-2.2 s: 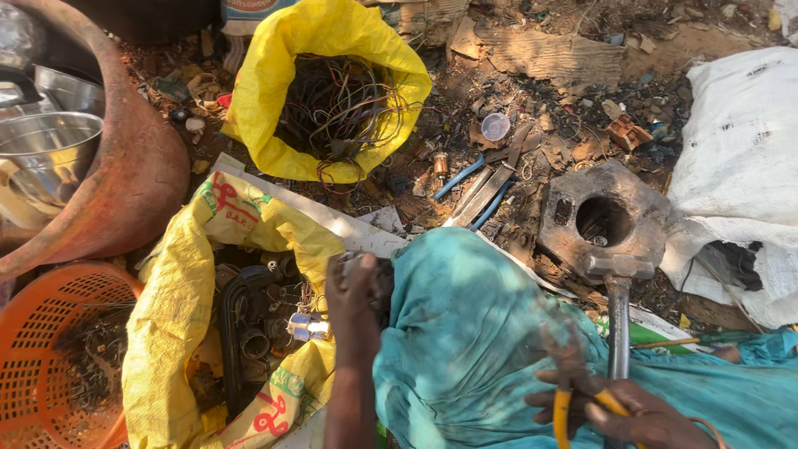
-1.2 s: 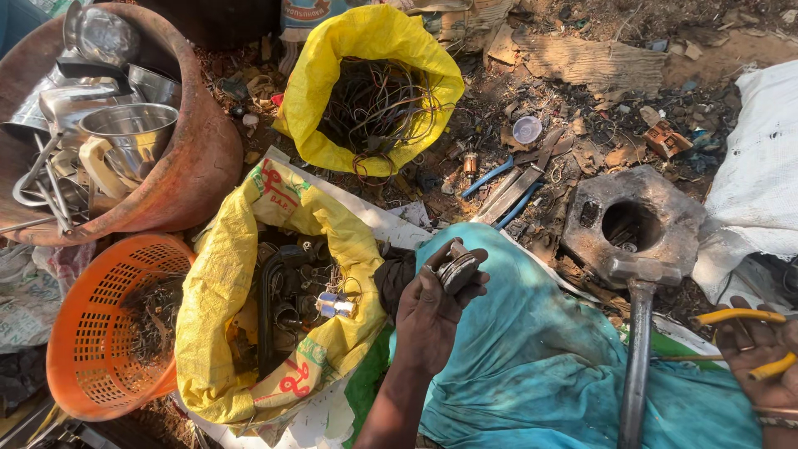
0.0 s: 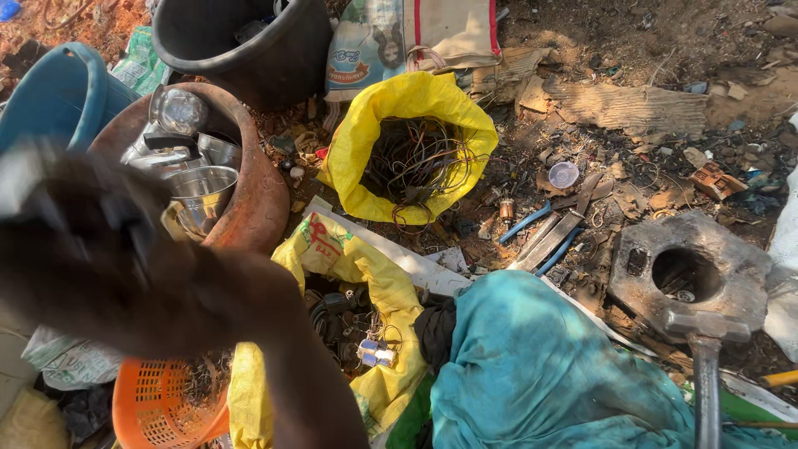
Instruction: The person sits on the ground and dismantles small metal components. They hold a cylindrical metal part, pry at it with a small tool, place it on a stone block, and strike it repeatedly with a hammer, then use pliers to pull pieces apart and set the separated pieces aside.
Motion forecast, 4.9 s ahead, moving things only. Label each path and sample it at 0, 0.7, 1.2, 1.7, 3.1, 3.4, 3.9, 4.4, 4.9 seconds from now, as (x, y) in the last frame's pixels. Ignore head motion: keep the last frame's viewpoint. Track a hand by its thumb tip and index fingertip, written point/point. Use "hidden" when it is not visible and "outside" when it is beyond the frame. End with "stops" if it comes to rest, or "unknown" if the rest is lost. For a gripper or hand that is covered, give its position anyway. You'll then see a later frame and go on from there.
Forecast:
brown rectangular electrical component: (717, 181) (717, 181) (717, 181) (717, 181) (692, 268) (696, 271) (700, 277) (701, 279) (699, 293)
left hand: (145, 196)/(50, 190) (479, 328)/(475, 337) (479, 211)/(472, 215) (556, 187)/(550, 189) (658, 279)/(692, 247) (662, 280)/(696, 251) (658, 280)/(698, 257) (660, 282)/(696, 261) (666, 280)/(674, 270)

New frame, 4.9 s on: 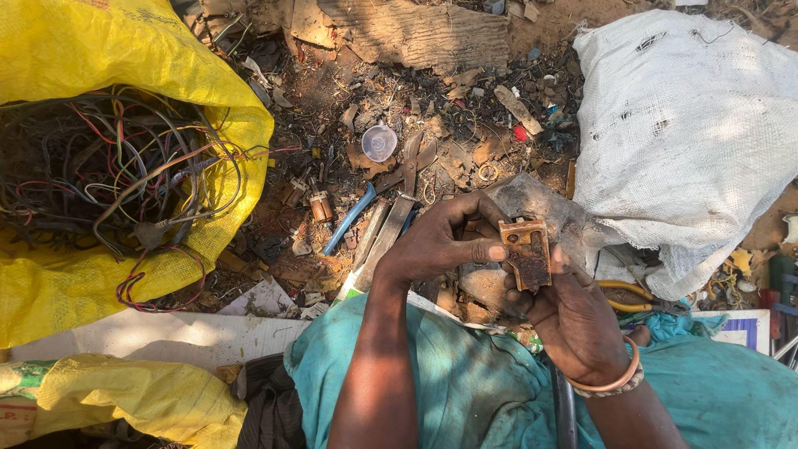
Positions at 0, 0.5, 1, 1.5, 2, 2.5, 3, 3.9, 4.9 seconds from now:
steel hammer: (562, 384) (562, 384) (562, 384) (556, 358) (564, 344) (560, 324) (542, 310) (530, 304) (516, 292)
brown rectangular electrical component: (526, 253) (507, 230) (490, 216) (489, 226) (483, 236) (480, 241) (478, 242) (464, 247) (463, 249)
left hand: (501, 253)/(501, 233) (514, 262)/(509, 210) (485, 245)/(491, 187) (483, 246)/(486, 206) (464, 257)/(475, 215) (461, 263)/(473, 221) (458, 262)/(470, 220) (446, 270)/(448, 234) (451, 267)/(449, 231)
right hand: (563, 255)/(526, 248) (534, 252)/(513, 236) (546, 325)/(555, 294) (531, 345)/(538, 327) (529, 342)/(542, 312) (520, 326)/(556, 287) (514, 312)/(547, 275) (504, 313)/(534, 278) (501, 311)/(524, 273)

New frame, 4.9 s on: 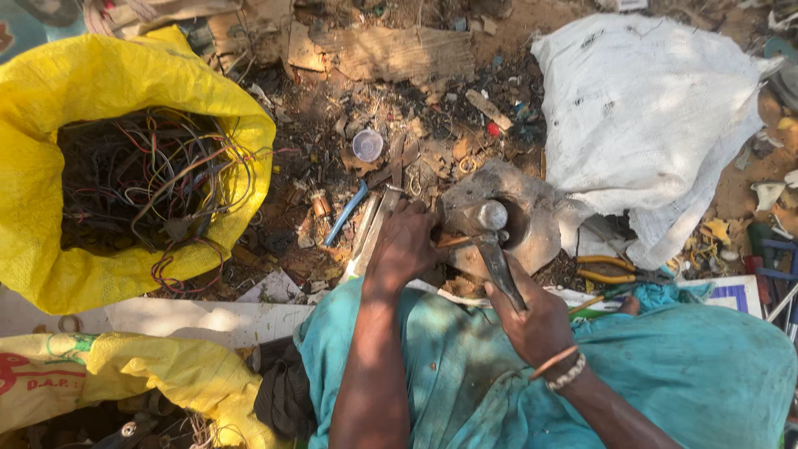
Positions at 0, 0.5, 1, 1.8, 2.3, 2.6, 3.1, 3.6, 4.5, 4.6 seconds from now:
steel hammer: (497, 264) (507, 266) (524, 270) (550, 329) stops
brown rectangular electrical component: (453, 238) (452, 234) (457, 233) (455, 227) (462, 233) (446, 212) (384, 175) (436, 174) (448, 175) (453, 175)
left hand: (444, 258)/(440, 224) (444, 254)/(441, 219) (449, 252)/(440, 222) (462, 248)/(446, 207) (477, 244)/(472, 222) (443, 196)/(444, 210) (367, 171)/(381, 167) (436, 167)/(428, 166) (429, 166)/(440, 182) (433, 165)/(440, 178)
right hand: (492, 291)/(510, 254) (498, 295)/(519, 255) (509, 295)/(533, 256) (545, 331)/(538, 325) (529, 239)/(530, 222) (495, 244)/(498, 243) (501, 225)/(501, 216) (440, 176)/(446, 159) (446, 185)/(455, 164) (454, 177)/(458, 161)

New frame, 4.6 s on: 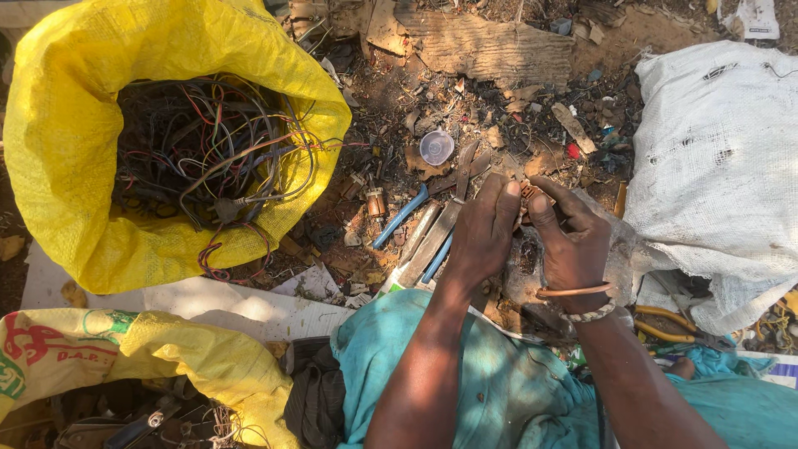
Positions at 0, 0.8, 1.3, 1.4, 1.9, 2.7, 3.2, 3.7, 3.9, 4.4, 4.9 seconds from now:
steel hammer: (602, 418) (602, 418) (602, 418) (602, 418) (602, 418) (602, 418) (602, 418) (602, 418) (602, 418) (602, 418) (587, 374)
brown rectangular electrical component: (526, 196) hidden hidden hidden hidden (516, 161) (535, 172) (524, 170) (519, 178) (529, 222) (524, 229)
left hand: (508, 182)/(508, 194) (530, 188)/(521, 190) (543, 188)/(533, 189) (539, 181)/(527, 183) (542, 165)/(519, 171) (534, 155)/(522, 158) (522, 179)/(525, 168) (503, 171)/(507, 162) (497, 171)/(520, 169) (525, 238)/(528, 200) (518, 250)/(517, 208)
right hand: (528, 199)/(531, 180) (363, 136)/(351, 132) (444, 107)/(454, 104) (464, 121)/(475, 114) (435, 327)/(427, 309) (577, 160)/(579, 155) (546, 185)/(541, 163) (531, 188)/(538, 157) (548, 182)/(541, 165) (563, 228)/(580, 199) (569, 344)/(570, 347)

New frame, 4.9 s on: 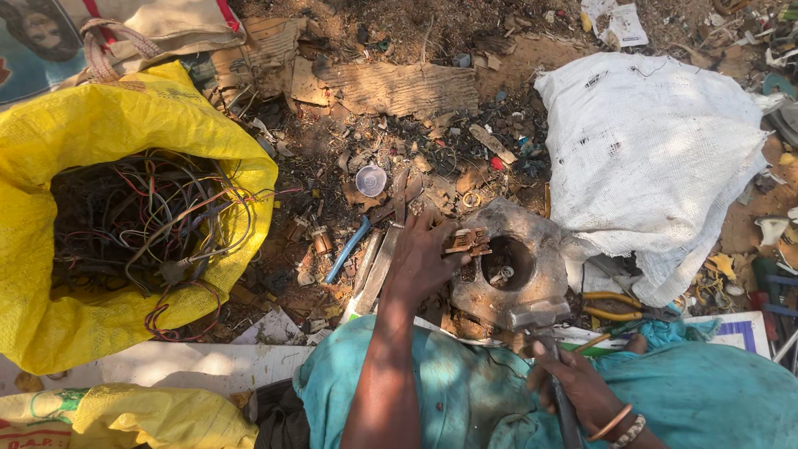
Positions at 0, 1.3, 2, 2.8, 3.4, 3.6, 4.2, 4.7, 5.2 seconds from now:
steel hammer: (554, 368) (519, 264) (542, 309) (561, 381) stops
brown rectangular electrical component: (468, 241) (456, 248) (453, 248) (414, 207) (396, 202) (410, 216) hidden hidden hidden
small brown and brass fragment: hidden hidden hidden hidden (508, 365) (513, 365) hidden hidden (519, 293)
left hand: (466, 261)/(457, 223) (453, 266)/(439, 240) (455, 264)/(440, 231) (436, 218)/(398, 203) (417, 209)/(388, 200) (429, 230)/(397, 211) (425, 243)/(405, 222) (463, 239)/(464, 258) (404, 198)/(390, 177)
right hand: (537, 342)/(541, 346) (508, 286)/(522, 258) (533, 322)/(538, 299) (499, 378)/(479, 352) (515, 385)/(510, 364) (518, 376)/(515, 352) (479, 285)/(477, 273) (488, 273)/(492, 256) (509, 310)/(507, 277)

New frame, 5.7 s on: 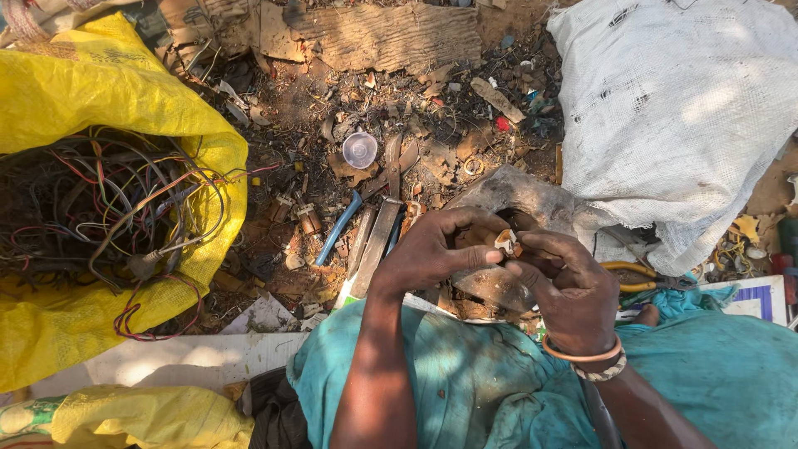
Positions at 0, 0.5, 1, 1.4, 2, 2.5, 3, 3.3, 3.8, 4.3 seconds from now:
steel hammer: (598, 412) (598, 412) (565, 341) (564, 342) (528, 282) (497, 265) (510, 270) (519, 263) (503, 266) (498, 254)
small brown and brass fragment: (503, 242) (490, 234) (467, 227) (466, 228) (461, 217) (459, 217) (457, 214) (456, 212) stops
left hand: (499, 260)/(505, 233) (493, 255)/(492, 221) (468, 244)/(473, 206) (461, 244)/(472, 210) (452, 229)/(455, 214) (451, 227)/(452, 214) (451, 225)/(448, 212) (450, 225)/(444, 212) (450, 221)/(441, 209) (452, 219)/(444, 206)
right hand: (514, 268)/(526, 241) (518, 262)/(536, 229) (553, 321)/(551, 336) (544, 324)/(548, 339) (517, 298)/(540, 259) (502, 282)/(522, 237) (503, 277)/(523, 240) (506, 276)/(523, 259) (503, 267)/(523, 233) (501, 259)/(520, 218)

